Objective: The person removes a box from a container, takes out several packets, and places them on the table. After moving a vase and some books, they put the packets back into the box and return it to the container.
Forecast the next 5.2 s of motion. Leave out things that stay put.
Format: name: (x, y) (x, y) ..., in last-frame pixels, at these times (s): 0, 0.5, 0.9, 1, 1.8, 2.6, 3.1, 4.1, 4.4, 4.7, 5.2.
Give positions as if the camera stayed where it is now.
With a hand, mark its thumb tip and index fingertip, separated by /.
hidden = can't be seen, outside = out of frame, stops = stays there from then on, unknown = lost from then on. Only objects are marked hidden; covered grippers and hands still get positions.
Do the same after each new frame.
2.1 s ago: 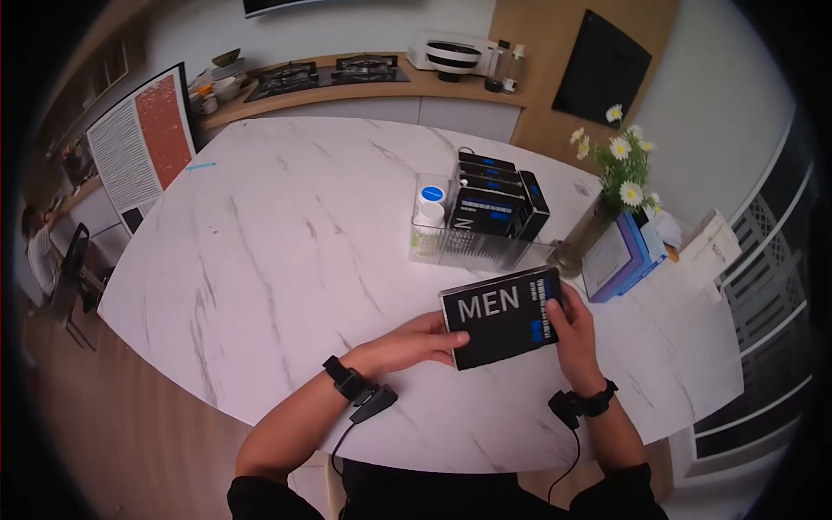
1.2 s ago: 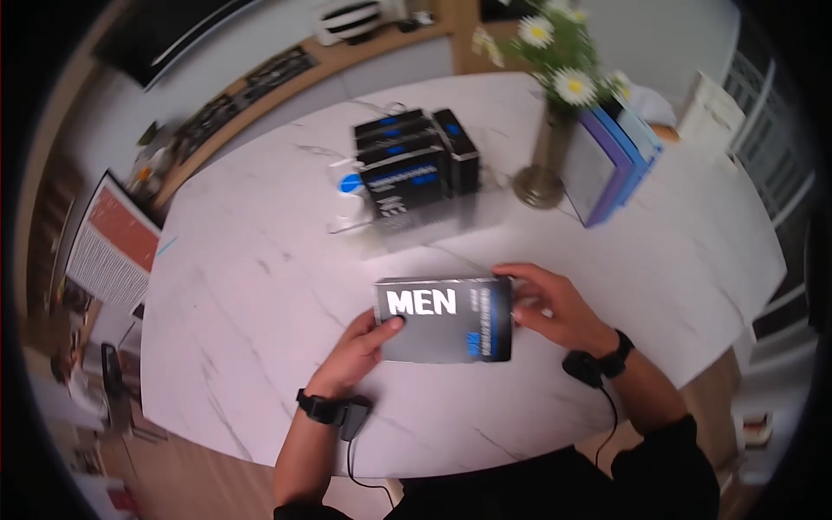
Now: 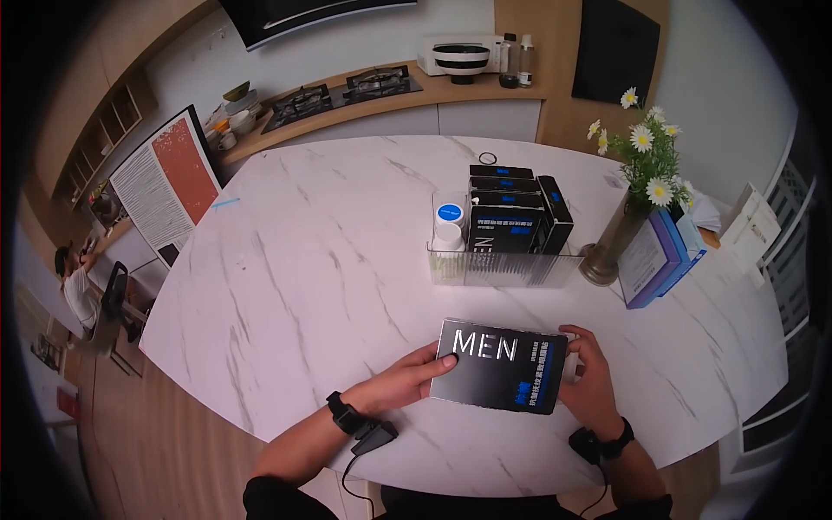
black MEN box: (499, 367) (433, 308) (437, 310) (450, 326) (496, 371) (418, 278) (490, 366) (411, 274) (459, 333) (480, 369) (446, 313)
black MEN packet: hidden (581, 314) (522, 321) (522, 321) (522, 321) (522, 321) (522, 321) hidden hidden hidden hidden
left hand: (456, 356)/(471, 343) (378, 301)/(407, 304) (384, 304)/(410, 305) (400, 316)/(423, 315) (450, 371)/(466, 348) (369, 300)/(392, 288) (442, 367)/(461, 342) (366, 297)/(389, 284) (403, 330)/(430, 320) (436, 368)/(457, 346) (388, 322)/(419, 308)
right hand: (550, 374)/(560, 359) (617, 321)/(607, 331) (586, 340)/(590, 323) (587, 345)/(588, 327) (553, 379)/(566, 346) (577, 358)/(579, 341) (559, 381)/(565, 349) (602, 331)/(600, 316) (581, 366)/(588, 331) (554, 390)/(570, 332) (623, 336)/(627, 327)

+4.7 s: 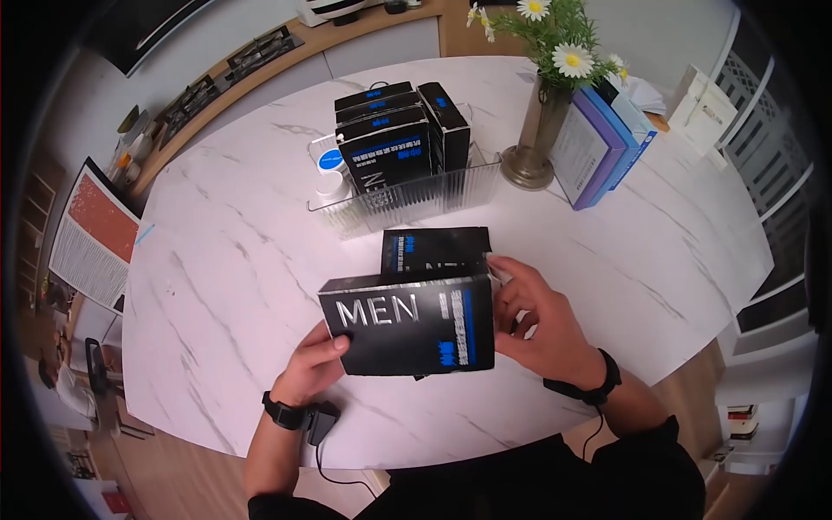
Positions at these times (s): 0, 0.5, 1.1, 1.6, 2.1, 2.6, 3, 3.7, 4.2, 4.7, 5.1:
black MEN box: (408, 325) (352, 272) (325, 249) (417, 338) (335, 267) (302, 287) (292, 286) (214, 368) (223, 400) stops
black MEN packet: hidden (511, 246) (457, 325) stops
black MEN packet: hidden hidden hidden hidden (507, 235) (489, 233) (438, 251) stops
left hand: (344, 345)/(369, 309) (281, 308)/(314, 280) (272, 292)/(293, 269) (352, 358)/(379, 316) (278, 307)/(305, 276) (261, 299)/(294, 276) (257, 300)/(281, 279) (198, 418)/(202, 399) (215, 452)/(195, 439) (299, 293)/(324, 300) (327, 286)/(345, 289)
right hand: (493, 337)/(492, 261) (567, 252)/(570, 239) (526, 278)/(530, 258) (496, 336)/(500, 253) (589, 236)/(576, 232) (567, 235)/(555, 220) (521, 283)/(524, 256) (506, 300)/(508, 278) (500, 303)/(502, 282) (506, 301)/(508, 282) (503, 285)/(502, 258)

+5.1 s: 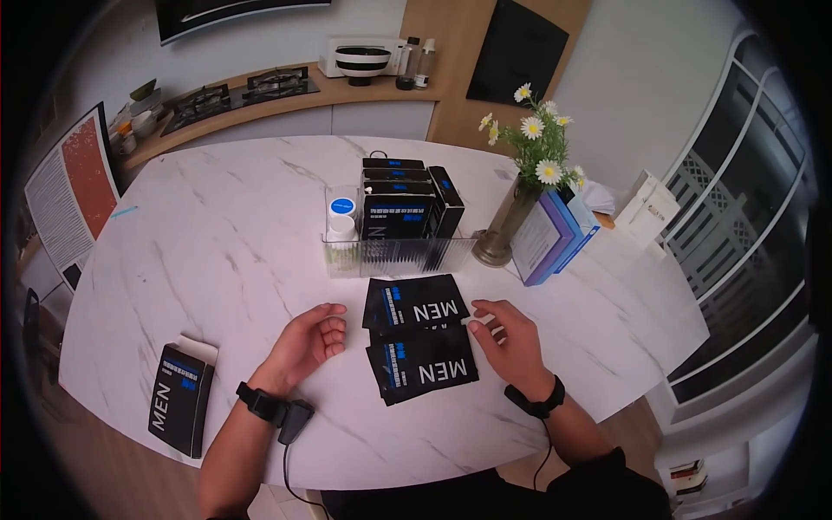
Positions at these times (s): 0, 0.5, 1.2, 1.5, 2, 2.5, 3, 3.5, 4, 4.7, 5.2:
black MEN box: (445, 205) (445, 205) (497, 203) (419, 323) (402, 351) (407, 367) (404, 376) (405, 381) (402, 384) (399, 373) (400, 338)
left hand: (328, 307)/(344, 312) (326, 308)/(341, 312) (328, 306)/(353, 312) (362, 344)/(387, 331) (365, 337)/(373, 336) (377, 351)/(379, 343) (374, 358)/(378, 351) (380, 363)/(380, 350) (376, 360)/(382, 358) (366, 341)/(370, 342) (351, 331)/(361, 322)
right hand: (476, 324)/(476, 304) (436, 214)/(452, 161) (567, 198)/(574, 156) (487, 308)/(481, 279) (466, 346)/(456, 302) (469, 349)/(454, 315) (465, 351)/(452, 334) (462, 356)/(450, 341) (470, 363)/(447, 346) (476, 358)/(455, 336) (473, 345)/(473, 331)

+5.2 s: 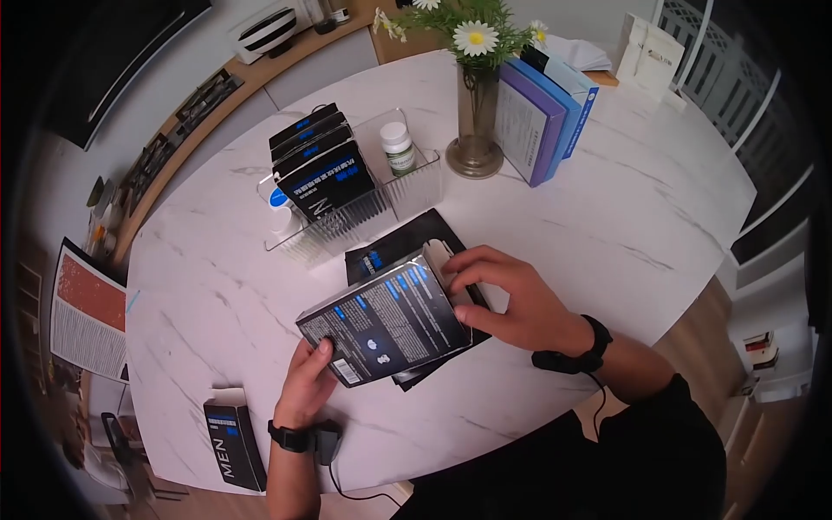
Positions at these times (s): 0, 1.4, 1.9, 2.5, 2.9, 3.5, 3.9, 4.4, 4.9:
black MEN box: (385, 321) (305, 294) (401, 350) (270, 293) (330, 305) (362, 323) (249, 292) (363, 323) (381, 337)
black MEN packet: hidden hidden hidden (428, 300) (432, 330) (432, 330) (432, 330) hidden hidden
black MEN packet: hidden hidden hidden hidden hidden (448, 284) (422, 256) (427, 368) (427, 368)
left hand: (322, 340)/(341, 315) (252, 320)/(272, 299) (340, 362)/(361, 332) (230, 322)/(245, 300) (269, 322)/(292, 301) (300, 340)/(322, 312) (218, 325)/(229, 305) (299, 333)/(324, 311) (321, 346)/(343, 319)
right hand: (463, 313)/(458, 294) (477, 259)/(468, 235) (458, 329)/(442, 260) (479, 267)/(476, 229) (474, 282)/(468, 244) (466, 296)/(465, 267) (490, 238)/(483, 238) (458, 313)/(444, 259) (455, 336)/(436, 267)

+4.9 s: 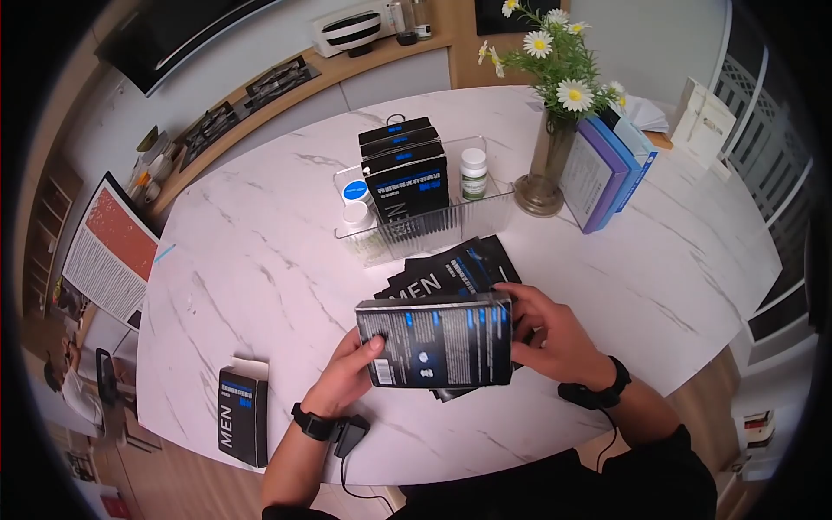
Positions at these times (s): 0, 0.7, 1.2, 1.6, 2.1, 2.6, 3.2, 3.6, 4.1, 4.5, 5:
black MEN box: (434, 342) (396, 319) (325, 276) (383, 305) (424, 340) (324, 277) (434, 349) (401, 322) (345, 283) (436, 340) (341, 284)
black MEN packet: hidden (490, 299) (500, 313) (490, 361) (490, 361) (490, 361) (490, 361) (490, 361) hidden hidden hidden
black MEN packet: hidden hidden hidden hidden hidden (484, 287) (463, 267) (463, 267) (463, 267) (463, 267) hidden
black MEN packet: hidden hidden hidden hidden hidden hidden hidden (502, 306) (481, 341) (486, 343) (493, 345)
left hand: (379, 338)/(399, 318) (330, 314)/(359, 298) (277, 299)/(297, 281) (320, 308)/(341, 295) (353, 328)/(382, 310) (273, 299)/(291, 276) (366, 334)/(395, 319) (329, 310)/(358, 299) (288, 301)/(311, 283) (371, 333)/(396, 313) (286, 304)/(310, 285)
right hand: (505, 352)/(501, 288) (530, 303)/(530, 269) (552, 285)/(547, 271) (529, 311)/(527, 278) (511, 334)/(516, 280) (539, 281)/(530, 262) (506, 352)/(500, 283) (534, 300)/(537, 268) (522, 306)/(519, 280) (513, 341)/(509, 277) (558, 267)/(551, 274)

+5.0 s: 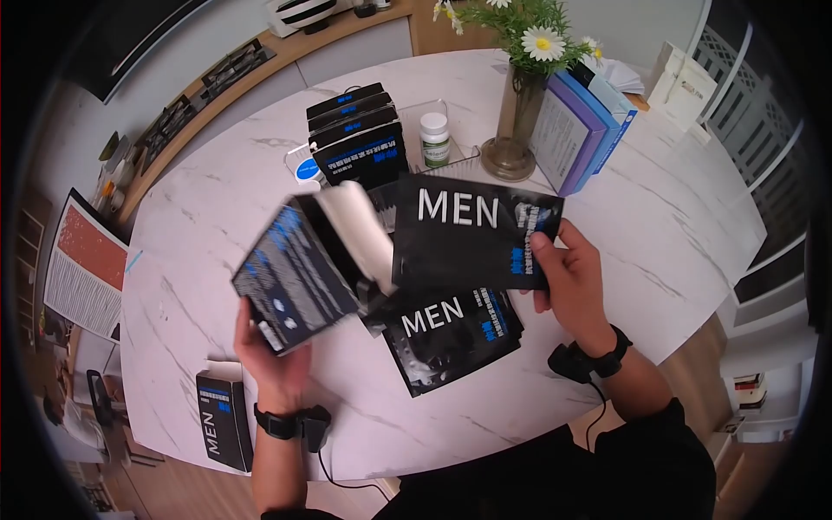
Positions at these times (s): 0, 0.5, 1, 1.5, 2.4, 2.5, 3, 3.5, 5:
black MEN box: (298, 273) (302, 274) (362, 300) (405, 326) (294, 300) (298, 324) (294, 354) (218, 352) (222, 427)
black MEN packet: (477, 234) (436, 259) (425, 246) stops
left hand: (243, 301)/(265, 278) (246, 299)/(269, 273) (286, 302)/(316, 284) (330, 332)/(358, 302) (254, 304)/(284, 284) (263, 313)/(293, 289) (254, 314)/(288, 269) (169, 400)/(168, 366) (174, 452)/(162, 429)
right hand: (533, 236)/(526, 244) (501, 266)/(494, 238) (503, 284)/(501, 245) (485, 305)/(488, 239) (499, 279)/(492, 252) (500, 282)/(494, 254) (492, 305)/(485, 286) (488, 306)/(481, 291) (485, 322)/(484, 308)

